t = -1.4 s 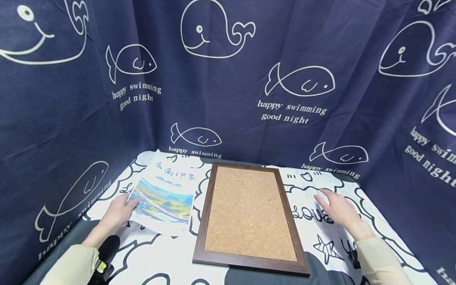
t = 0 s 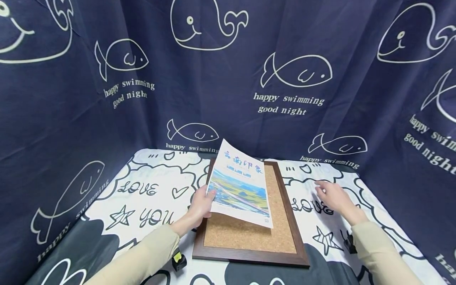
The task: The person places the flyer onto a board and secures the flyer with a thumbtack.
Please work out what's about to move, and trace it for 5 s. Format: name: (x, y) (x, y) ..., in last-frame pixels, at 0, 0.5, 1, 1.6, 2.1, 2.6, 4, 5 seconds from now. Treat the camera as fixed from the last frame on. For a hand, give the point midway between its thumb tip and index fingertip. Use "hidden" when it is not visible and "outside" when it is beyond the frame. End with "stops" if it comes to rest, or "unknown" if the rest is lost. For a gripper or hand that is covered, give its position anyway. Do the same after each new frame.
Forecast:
printed landscape flyer: (241, 185) (247, 197) stops
small thumbtack: hidden hidden hidden hidden (311, 202) (311, 203) (288, 185) (256, 168)
left hand: (218, 191) (225, 201) (227, 207) (220, 208) (229, 211) (231, 214) stops
right hand: (321, 186) (326, 185) (317, 201) (316, 204) (318, 204) (318, 204) (294, 185) (261, 171)

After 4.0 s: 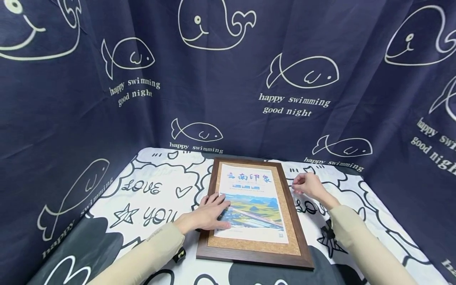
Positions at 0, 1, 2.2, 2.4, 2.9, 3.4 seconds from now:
small thumbtack: (292, 186) (260, 169) (247, 168) stops
right hand: (298, 187) (265, 172) (253, 171) stops

